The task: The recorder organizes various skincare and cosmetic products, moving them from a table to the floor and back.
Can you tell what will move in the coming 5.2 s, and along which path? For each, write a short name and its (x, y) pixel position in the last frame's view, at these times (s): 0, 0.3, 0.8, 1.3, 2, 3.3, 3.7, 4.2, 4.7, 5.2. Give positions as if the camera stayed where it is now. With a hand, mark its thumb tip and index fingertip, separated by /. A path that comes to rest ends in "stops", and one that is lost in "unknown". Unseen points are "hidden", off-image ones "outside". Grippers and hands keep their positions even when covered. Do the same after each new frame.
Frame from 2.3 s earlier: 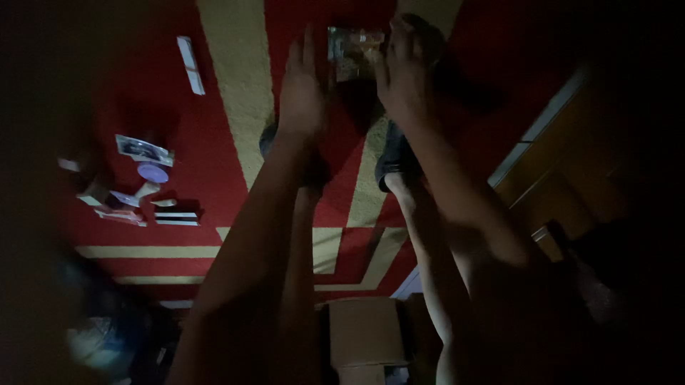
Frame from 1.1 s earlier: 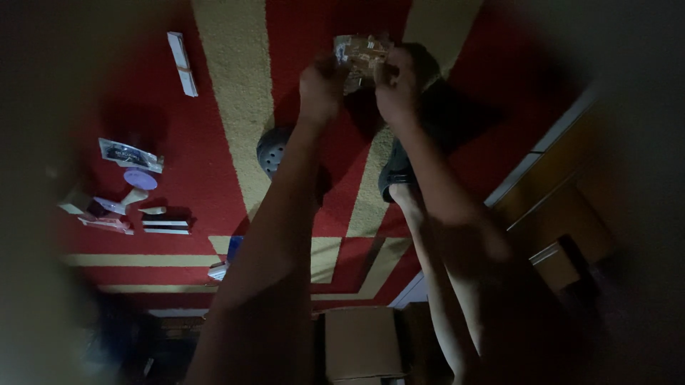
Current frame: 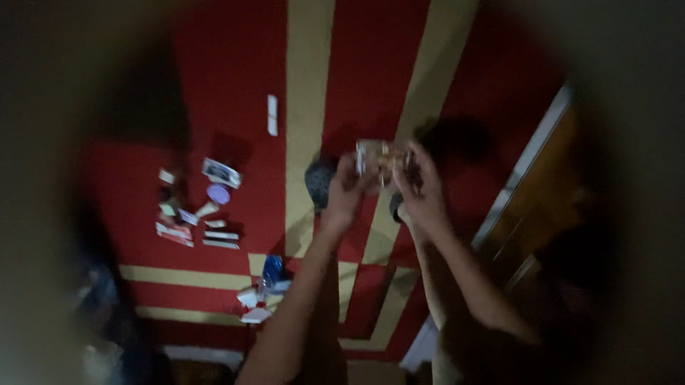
bunch of brown and pink sachets: (383, 161) (401, 263) hidden hidden hidden outside outside outside outside outside
left hand: (372, 172)/(370, 159) (379, 286)/(377, 250) unknown
right hand: (395, 173)/(411, 142) (428, 302)/(458, 234) unknown

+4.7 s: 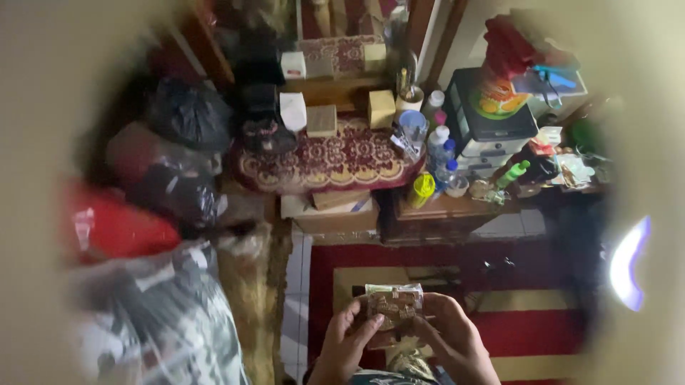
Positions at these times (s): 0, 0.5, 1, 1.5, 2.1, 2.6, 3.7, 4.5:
bunch of brown and pink sachets: (394, 307) (371, 206) (376, 145) (372, 116) (378, 111) (380, 117) (382, 108) (383, 99)
left hand: (377, 315)/(381, 304) (358, 213)/(358, 210) (364, 149)/(364, 150) (356, 124)/(359, 123) (367, 119)/(365, 121) (369, 131)/(365, 130) (374, 121)/(366, 117) (376, 114)/(367, 109)
right hand: (418, 320)/(418, 299) (392, 215)/(393, 196) (397, 154)/(396, 138) (387, 121)/(393, 115) (391, 116)/(396, 113) (391, 118)/(397, 112) (390, 122)/(398, 109) (389, 119)/(394, 98)

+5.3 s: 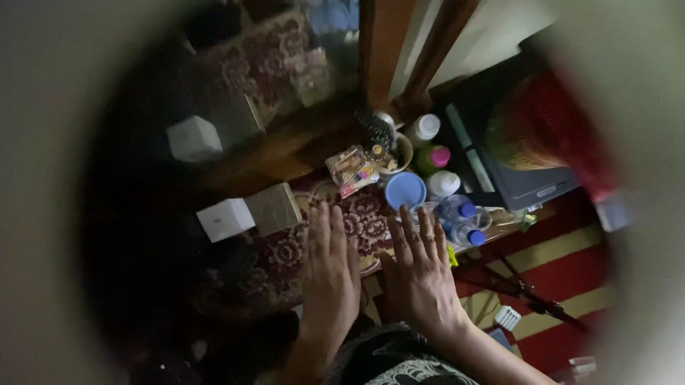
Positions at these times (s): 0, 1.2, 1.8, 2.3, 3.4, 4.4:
left hand: (352, 243)/(332, 210) (439, 340)/(439, 287) outside/(529, 378) outside outside outside
right hand: (384, 257)/(395, 215) (462, 363)/(500, 314) outside outside outside outside

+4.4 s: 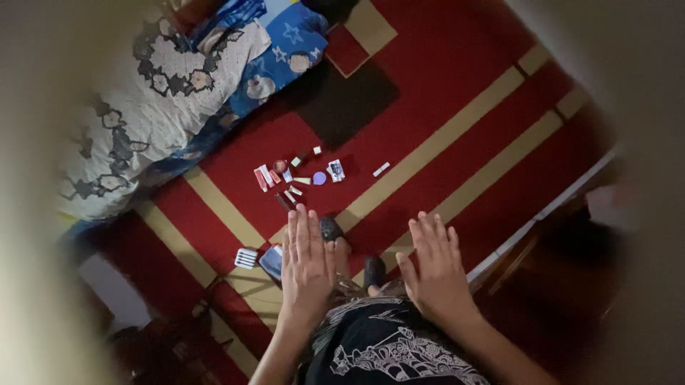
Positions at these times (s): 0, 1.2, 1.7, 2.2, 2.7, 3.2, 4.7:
black and silver Rexona sachet: (336, 170) (336, 170) (336, 170) (336, 170) (336, 169) (340, 171) (316, 161)
left hand: (331, 241)/(309, 211) (325, 156)/(309, 144) (329, 172)/(317, 165) (339, 178)/(328, 176) (341, 177)/(339, 177) (339, 177)/(340, 178) (315, 175)/(304, 176)
right hand: (399, 257)/(415, 221) (349, 142)/(350, 124) (344, 164)/(349, 154) (344, 174)/(346, 171) (340, 171)/(342, 163) (349, 172)/(352, 169) (336, 156)/(338, 156)

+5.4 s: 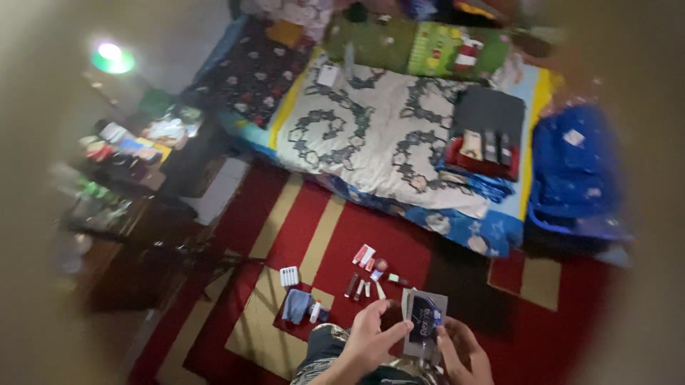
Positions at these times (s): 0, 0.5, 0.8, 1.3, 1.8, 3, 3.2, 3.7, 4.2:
black and silver Rexona sachet: (425, 322) (385, 316) (339, 346) outside outside outside outside outside outside
left hand: (408, 324)/(401, 315) (365, 351)/(357, 341) outside/(307, 384) outside outside outside outside outside outside
right hand: (441, 330)/(442, 322) (402, 293)/(396, 298) (368, 302)/(362, 306) outside outside outside outside outside outside

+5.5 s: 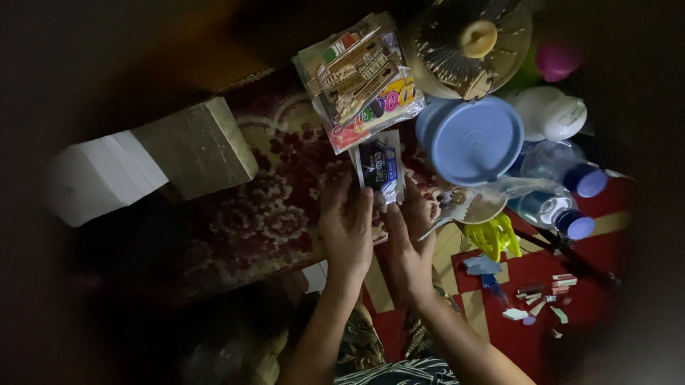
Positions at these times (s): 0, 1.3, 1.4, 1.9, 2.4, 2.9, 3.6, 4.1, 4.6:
left hand: (368, 191)/(364, 172) outside outside outside outside outside outside outside outside
right hand: (391, 208)/(402, 177) outside outside outside outside outside outside outside outside

